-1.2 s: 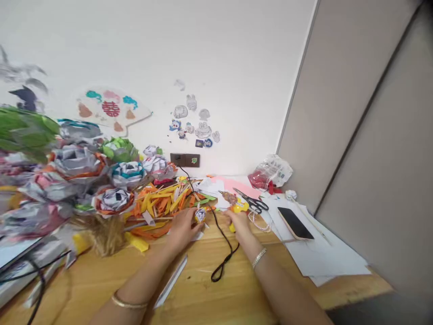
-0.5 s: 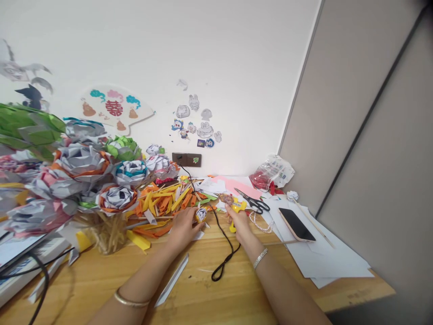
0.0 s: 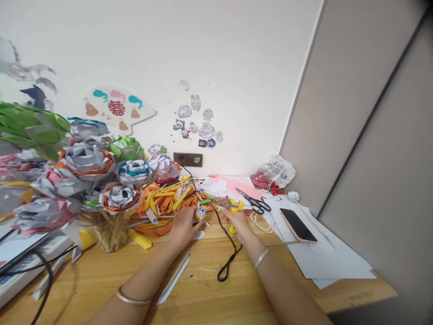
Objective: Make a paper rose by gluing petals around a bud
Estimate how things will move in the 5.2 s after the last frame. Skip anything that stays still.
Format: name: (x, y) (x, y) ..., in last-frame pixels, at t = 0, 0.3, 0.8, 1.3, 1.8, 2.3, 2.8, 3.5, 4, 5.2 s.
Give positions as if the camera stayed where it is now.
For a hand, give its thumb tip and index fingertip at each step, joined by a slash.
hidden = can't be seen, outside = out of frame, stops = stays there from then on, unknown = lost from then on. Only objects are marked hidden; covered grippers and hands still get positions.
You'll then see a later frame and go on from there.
left hand: (202, 220)/(199, 210) (202, 220)/(199, 210) (201, 219)/(197, 209) (201, 219)/(198, 209) (201, 219)/(199, 209) (201, 220)/(198, 209) (201, 219)/(198, 208) (200, 215)/(196, 205) (201, 214)/(195, 204) (197, 211)/(193, 198)

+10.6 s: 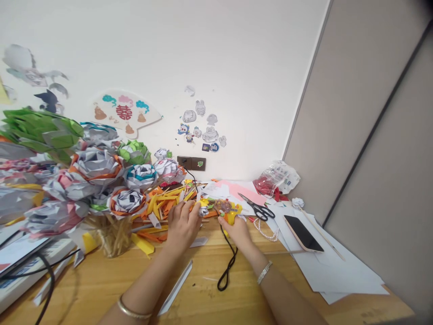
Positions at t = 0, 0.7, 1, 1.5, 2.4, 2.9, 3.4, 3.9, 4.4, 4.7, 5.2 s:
yellow hot glue gun: (229, 209) (232, 208) (229, 210) (228, 211) (230, 210) (231, 209) (231, 209) (235, 208) (238, 204) (237, 206) (235, 207)
right hand: (220, 218)/(222, 220) (222, 215)/(224, 218) (219, 217)/(222, 218) (219, 217)/(221, 219) (221, 216)/(224, 223) (221, 217)/(224, 223) (222, 216)/(225, 222) (226, 214)/(227, 213) (229, 209)/(234, 208) (230, 212)/(234, 211) (231, 213)/(230, 218)

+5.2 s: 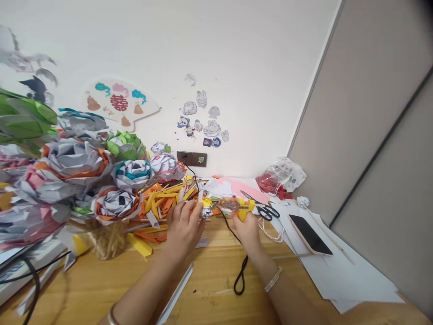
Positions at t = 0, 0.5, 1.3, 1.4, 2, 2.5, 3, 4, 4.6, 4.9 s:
yellow hot glue gun: (238, 206) (241, 205) (236, 208) (237, 207) (239, 207) (237, 206) (230, 214) (225, 225) (225, 225) (228, 221)
small white and yellow paper rose bud: (207, 209) (206, 209) (206, 209) (206, 209) (207, 211) (200, 210) (196, 210) (200, 211) stops
right hand: (233, 213)/(233, 218) (235, 210)/(239, 214) (229, 212)/(233, 216) (229, 212)/(233, 216) (232, 210)/(235, 215) (231, 210)/(234, 212) (222, 218)/(224, 214) (217, 225)/(227, 233) (218, 224)/(222, 229) (220, 221)/(224, 228)

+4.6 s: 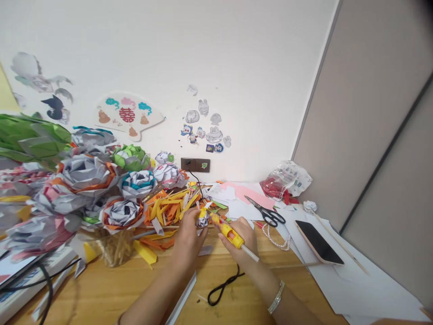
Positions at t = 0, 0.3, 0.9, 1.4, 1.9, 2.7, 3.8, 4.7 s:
yellow hot glue gun: (229, 232) (232, 228) (229, 228) (233, 225) (229, 228) (232, 217) (242, 213) (247, 208)
small white and yellow paper rose bud: (203, 218) (204, 218) (204, 217) (203, 216) (200, 217) (192, 216) stops
left hand: (203, 223)/(201, 210) (203, 224)/(202, 208) (202, 223)/(203, 209) (202, 222)/(201, 208) (199, 222)/(200, 209) (194, 220)/(191, 210) stops
right hand: (221, 231)/(225, 236) (224, 227)/(228, 234) (222, 229)/(225, 235) (224, 226)/(225, 229) (225, 223)/(224, 216) (254, 219)/(233, 201) (242, 218)/(240, 205) (237, 217)/(242, 203)

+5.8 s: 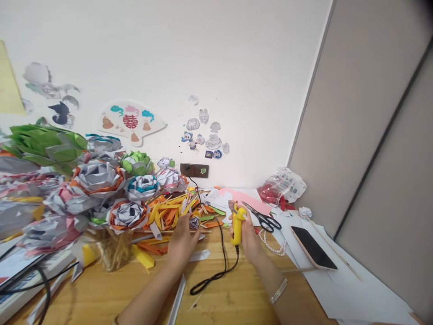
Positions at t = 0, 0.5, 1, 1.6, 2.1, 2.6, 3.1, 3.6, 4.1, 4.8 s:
yellow hot glue gun: (237, 220) (241, 227) (237, 229) (240, 229) (240, 229) (241, 229) (239, 228) (235, 224) (233, 224) (232, 225)
left hand: (196, 226)/(193, 214) (198, 229)/(196, 216) (201, 230)/(199, 216) (200, 230)/(198, 215) (200, 230)/(199, 215) (200, 230)/(199, 215) (200, 230)/(199, 215) (200, 230)/(200, 213) (201, 233)/(203, 219) (204, 230)/(203, 219)
right hand: (250, 217)/(237, 206) (255, 215)/(238, 214) (246, 218)/(232, 218) (248, 218)/(233, 223) (249, 218)/(234, 222) (251, 215)/(232, 224) (237, 216)/(233, 223) (229, 225)/(231, 220) (227, 230)/(230, 219) (228, 230)/(230, 217)

